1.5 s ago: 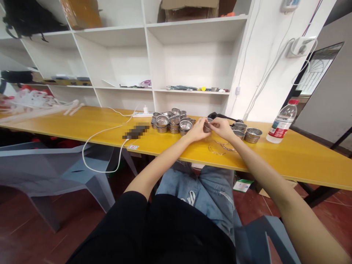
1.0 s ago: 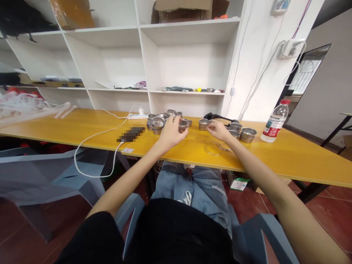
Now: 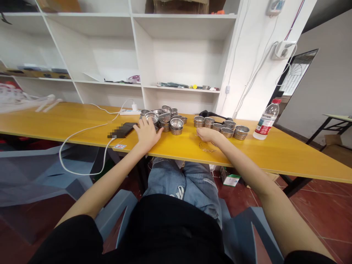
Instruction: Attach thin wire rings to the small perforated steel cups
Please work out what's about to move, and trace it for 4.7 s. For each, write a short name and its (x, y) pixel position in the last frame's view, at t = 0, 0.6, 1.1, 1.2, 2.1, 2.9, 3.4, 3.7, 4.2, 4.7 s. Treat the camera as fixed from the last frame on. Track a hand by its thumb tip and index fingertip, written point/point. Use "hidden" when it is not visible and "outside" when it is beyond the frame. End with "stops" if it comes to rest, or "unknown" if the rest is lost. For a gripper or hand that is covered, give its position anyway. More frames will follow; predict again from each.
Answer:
left hand: (161, 128)/(151, 118) (162, 127)/(154, 116) (163, 128)/(156, 116) (163, 128)/(156, 117) (164, 128)/(158, 118) stops
right hand: (201, 137)/(198, 137) (201, 135)/(197, 134) (198, 131)/(197, 134) (197, 131)/(197, 134) (194, 128)/(198, 131) (196, 128)/(193, 129) (198, 128)/(196, 129) (199, 127)/(197, 128) (201, 125)/(199, 126) (202, 124)/(198, 125)

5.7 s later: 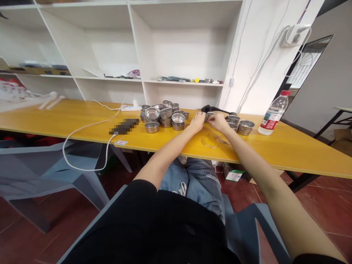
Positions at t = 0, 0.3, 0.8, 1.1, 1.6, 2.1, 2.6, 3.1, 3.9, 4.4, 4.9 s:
small perforated steel cup: (203, 117) (203, 116) (203, 117) (205, 128) stops
thin wire ring: (208, 121) (206, 121) (210, 114) (207, 114) (204, 115) (203, 114) (209, 109) (208, 109) (204, 114) (206, 118) (205, 120)
left hand: (202, 121)/(206, 119) (202, 121)/(203, 119) (206, 118)/(203, 117) (207, 132)/(204, 130) (204, 116)/(203, 113) (200, 114)/(203, 116) (200, 113)/(204, 111) (200, 113)/(204, 111) (199, 113)/(202, 111) (203, 118)/(204, 118) (202, 121)/(205, 119)
right hand: (208, 122)/(206, 123) (207, 123)/(205, 125) (211, 116)/(209, 119) (206, 114)/(206, 116) (204, 115)/(203, 116) (202, 116)/(202, 115) (222, 100)/(213, 102) (219, 102)/(211, 105) (203, 119)/(206, 120) (204, 122)/(205, 123) (206, 121)/(205, 123)

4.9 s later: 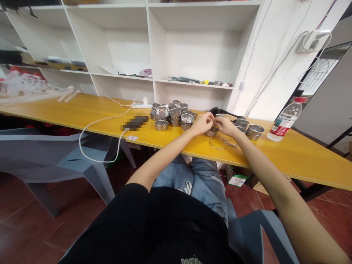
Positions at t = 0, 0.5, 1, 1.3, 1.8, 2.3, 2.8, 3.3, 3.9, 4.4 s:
left hand: (210, 123)/(213, 121) (210, 124)/(214, 121) (217, 121)/(212, 128) (218, 124)/(213, 129) (218, 127)/(211, 131) (217, 125)/(210, 130) stops

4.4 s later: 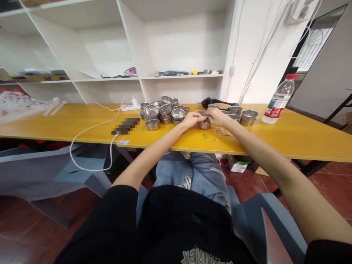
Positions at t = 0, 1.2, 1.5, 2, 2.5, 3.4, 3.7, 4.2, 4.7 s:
left hand: (211, 117)/(202, 121) (209, 116)/(201, 121) (207, 116)/(201, 117) (202, 115)/(202, 119) (210, 126)/(208, 117) (204, 123)/(204, 117) stops
right hand: (206, 117)/(205, 121) (206, 116)/(204, 120) (206, 116)/(205, 119) (205, 117)/(203, 119) (210, 117)/(208, 120) (205, 119)/(206, 122) (201, 122)/(203, 122) (201, 121)/(202, 122) (201, 122)/(200, 112)

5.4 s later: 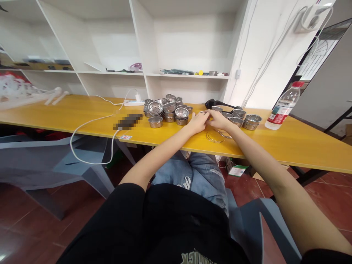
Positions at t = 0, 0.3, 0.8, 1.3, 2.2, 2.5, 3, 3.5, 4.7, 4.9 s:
thin wire ring: hidden hidden hidden hidden hidden (219, 131) (217, 126) (213, 111) (210, 112) (210, 112)
left hand: (203, 123)/(209, 118) (203, 123)/(208, 116) (206, 123)/(207, 115) (200, 120)/(203, 114) (205, 121)/(213, 117) (202, 122)/(211, 114) (207, 122)/(208, 118) (212, 115)/(213, 114) (205, 115)/(207, 117) (206, 115)/(207, 117)
right hand: (205, 122)/(201, 115) (205, 122)/(202, 114) (206, 121)/(204, 116) (206, 121)/(202, 115) (216, 126)/(217, 126) (216, 134)/(222, 131) (218, 127)/(219, 126) (213, 113)/(214, 114) (212, 116)/(209, 117) (212, 116)/(210, 118)

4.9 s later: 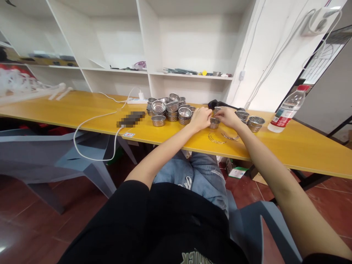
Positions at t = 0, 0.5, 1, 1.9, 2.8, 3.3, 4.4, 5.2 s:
left hand: (209, 116)/(210, 118) (213, 119)/(212, 121) (221, 118)/(215, 124) (219, 121)/(211, 124) (219, 122)/(210, 125) (216, 122)/(208, 123) (207, 117)/(208, 118) (213, 116)/(212, 116)
right hand: (215, 117)/(213, 118) (217, 117)/(212, 119) (215, 120)/(213, 124) (212, 119)/(214, 123) (212, 120)/(213, 124) (213, 120)/(213, 124) (207, 125)/(205, 116) (210, 121)/(209, 106)

